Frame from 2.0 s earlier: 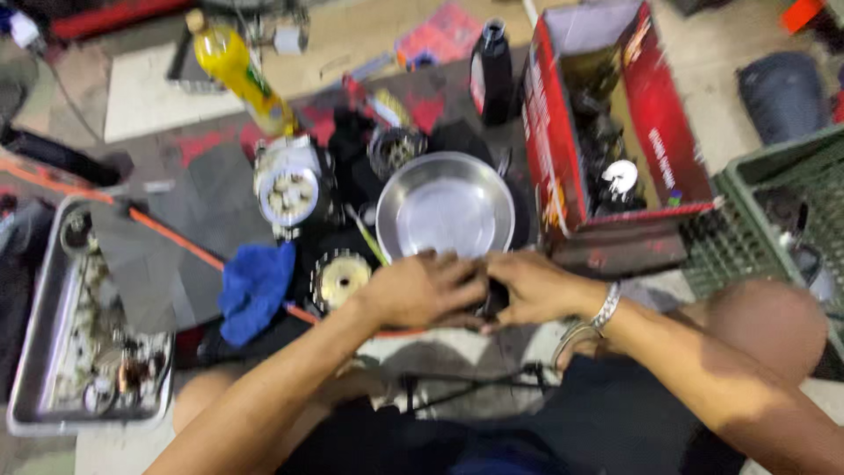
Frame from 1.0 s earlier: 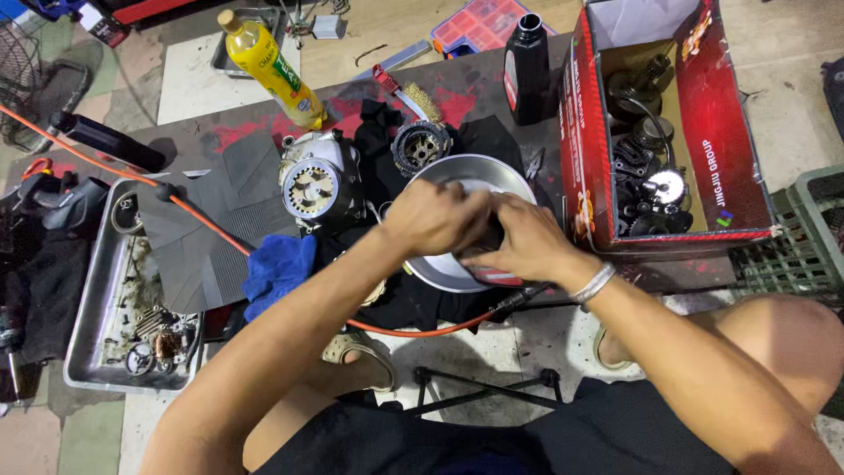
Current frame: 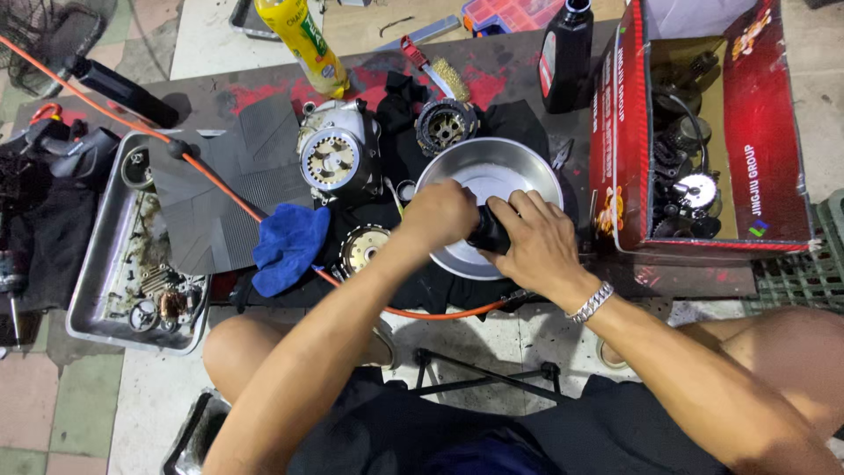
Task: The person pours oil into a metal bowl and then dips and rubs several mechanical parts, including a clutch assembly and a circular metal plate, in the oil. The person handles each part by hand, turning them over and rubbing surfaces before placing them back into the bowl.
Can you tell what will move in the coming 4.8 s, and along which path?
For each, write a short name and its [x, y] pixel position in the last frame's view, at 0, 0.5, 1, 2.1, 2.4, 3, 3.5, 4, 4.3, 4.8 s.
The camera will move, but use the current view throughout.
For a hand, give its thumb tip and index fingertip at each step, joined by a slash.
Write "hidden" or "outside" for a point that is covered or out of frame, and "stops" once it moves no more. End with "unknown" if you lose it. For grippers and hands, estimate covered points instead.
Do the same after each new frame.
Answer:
black oil bottle with red and white label: [497, 231] [492, 228] [483, 230] [476, 231] [480, 233] [496, 238] [504, 245] [494, 233] stops
left hand: [477, 191]/[466, 202] [472, 256]/[476, 199] [475, 254]/[476, 205] [477, 253]/[472, 204] [476, 256]/[475, 206] [477, 243]/[487, 213] [485, 237]/[491, 232] [467, 203]/[474, 206] [413, 200]/[410, 197] [348, 218]/[342, 214]
right hand: [484, 253]/[492, 201] [484, 249]/[498, 197] [514, 226]/[520, 219] [497, 222]/[504, 224] [500, 218]/[505, 215] [496, 265]/[496, 208] [501, 261]/[504, 211] [503, 254]/[500, 202] [503, 253]/[501, 203] [504, 256]/[503, 213]

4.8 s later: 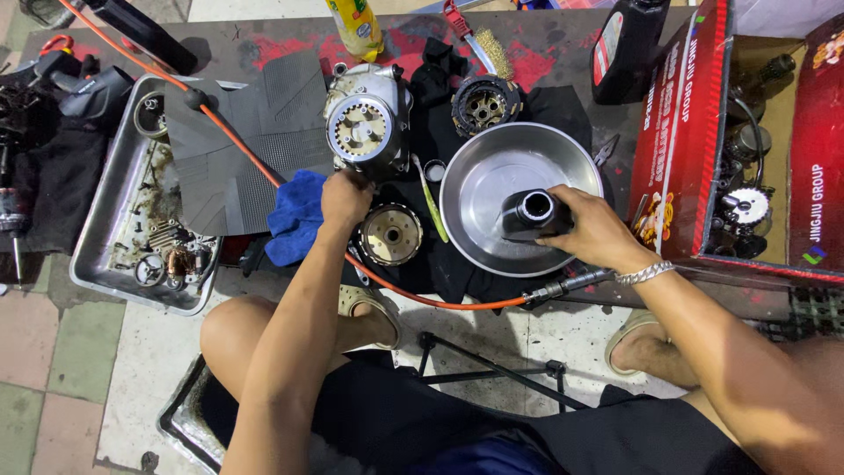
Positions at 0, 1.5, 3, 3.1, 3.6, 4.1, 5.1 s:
black oil bottle with red and white label: [533, 216] [555, 267] [559, 270] [558, 267] [550, 232] [575, 94] [553, 77]
left hand: [371, 187]/[365, 182] [460, 256]/[450, 239] [465, 259]/[451, 243] [465, 260]/[451, 245] [463, 263]/[451, 249] [423, 240]/[419, 238] [366, 232]/[365, 232]
right hand: [540, 243]/[543, 197] [557, 281]/[587, 260] [558, 285]/[582, 253] [555, 282]/[584, 255] [565, 259]/[577, 221] [572, 122]/[613, 83] [548, 101]/[598, 68]

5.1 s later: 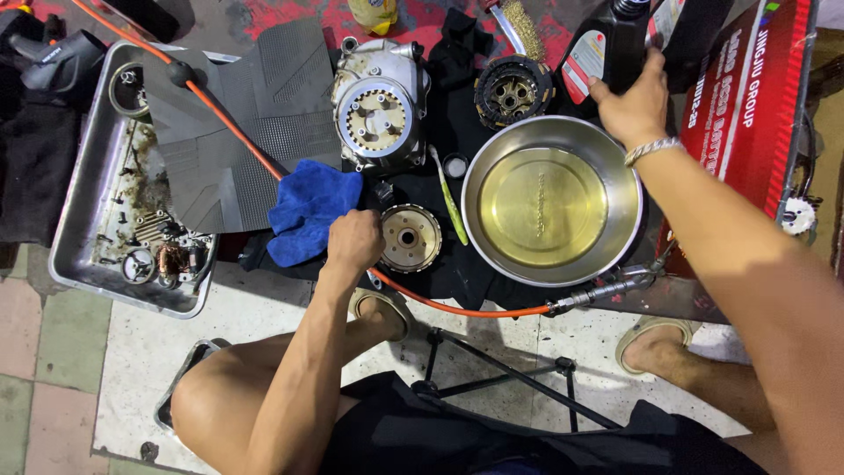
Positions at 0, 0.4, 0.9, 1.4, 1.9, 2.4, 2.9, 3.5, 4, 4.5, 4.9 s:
metal clutch basket with gear ring: [407, 237] [429, 237] [582, 264] [573, 252] [564, 254] [569, 253] [602, 225] [601, 213] [601, 203] [589, 188] [589, 210]
yellow-green toothbrush: [448, 195] [448, 195] [448, 195] [441, 211] [442, 223] [442, 222] [460, 202] stops
left hand: [375, 229]/[374, 228] [393, 233]/[395, 228] [478, 212]/[465, 217] [437, 224]/[437, 224] [437, 244]/[438, 243] [438, 242]/[434, 239] [493, 219]/[495, 194] [493, 205]/[497, 183] [472, 196]/[466, 183] [472, 193]/[470, 177] [464, 192]/[460, 178]
right hand: [593, 82]/[659, 44] [542, 228]/[547, 210] [606, 276]/[597, 261] [590, 265]/[588, 250] [579, 265]/[575, 252] [583, 261]/[580, 250] [595, 226]/[619, 228] [587, 214]/[623, 204] [584, 206]/[631, 190] [587, 204]/[613, 171] [595, 219]/[624, 184]

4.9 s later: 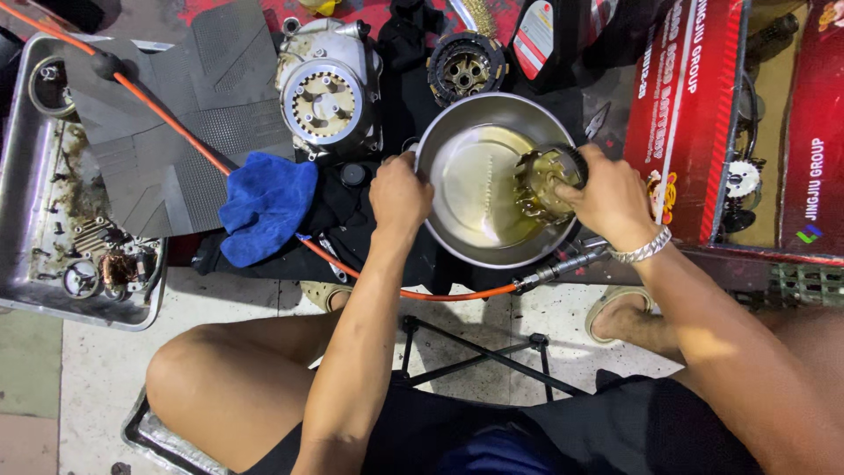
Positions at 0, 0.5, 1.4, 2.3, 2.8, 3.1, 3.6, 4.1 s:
metal clutch basket with gear ring: [549, 183] [511, 193] [475, 200] [502, 167] [506, 164] [502, 161] [500, 170] [491, 192]
left hand: [422, 174]/[418, 159] [456, 183]/[451, 190] [473, 212]/[448, 194] [485, 202]/[459, 155] [484, 190]/[461, 153] [470, 188]/[450, 156] [461, 189]/[450, 160] [455, 182]/[455, 181]
right hand: [557, 193]/[583, 155] [541, 192]/[544, 186] [515, 214]/[490, 216] [553, 176]/[551, 168] [561, 169]/[556, 161] [558, 170]/[555, 160] [548, 189]/[558, 154] [543, 199]/[539, 180]

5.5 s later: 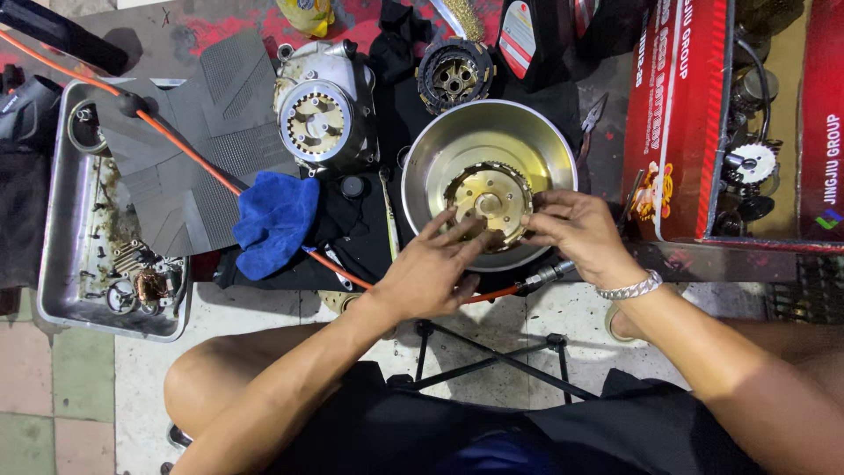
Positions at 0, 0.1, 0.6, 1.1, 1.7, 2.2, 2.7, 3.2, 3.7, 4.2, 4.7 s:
metal clutch basket with gear ring: [488, 206] [489, 207] [492, 200] [486, 204] [472, 225] [478, 215] [484, 210] [485, 218] [481, 219] [487, 207] [503, 207]
left hand: [475, 280]/[490, 226] [463, 261]/[475, 214] [472, 278]/[490, 227] [473, 276]/[501, 210] [471, 281]/[481, 243] [479, 262]/[464, 216] [499, 256]/[466, 199] [505, 293]/[504, 228] [521, 283]/[510, 218] [487, 259]/[496, 240] [490, 219]/[490, 210]
right hand: [528, 218]/[530, 201] [527, 217]/[530, 200] [532, 216]/[538, 194] [528, 221]/[530, 208] [509, 241]/[516, 216] [518, 229]/[524, 211] [521, 226]/[529, 210] [527, 226]/[532, 205] [528, 227]/[523, 219] [528, 221]/[536, 205] [510, 241]/[528, 158]

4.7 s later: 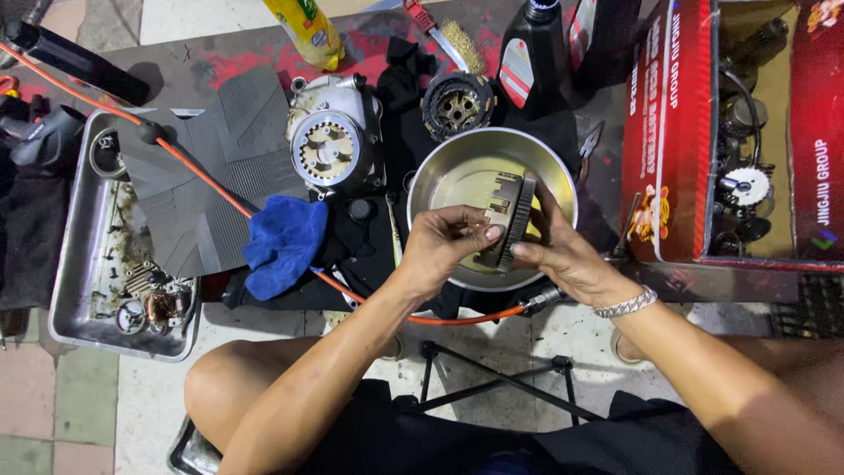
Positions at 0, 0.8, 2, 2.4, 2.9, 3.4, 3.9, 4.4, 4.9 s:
metal clutch basket with gear ring: [508, 222] [552, 219] [536, 219] [525, 223] [530, 217] [551, 207] [532, 212] [539, 214] [569, 183]
left hand: [496, 233]/[496, 224] [479, 247]/[500, 224] [481, 275]/[515, 216] [506, 290]/[511, 204] [526, 274]/[522, 207] [508, 282]/[520, 228] [516, 257]/[523, 201] [510, 274]/[534, 224] [476, 235]/[482, 205]
right hand: [515, 254]/[530, 177] [549, 241]/[582, 180] [537, 223]/[551, 195] [531, 226]/[545, 201] [552, 199]/[514, 206] [597, 175]/[519, 196] [556, 199]/[526, 201] [557, 211]/[525, 211] [572, 187]/[592, 175]

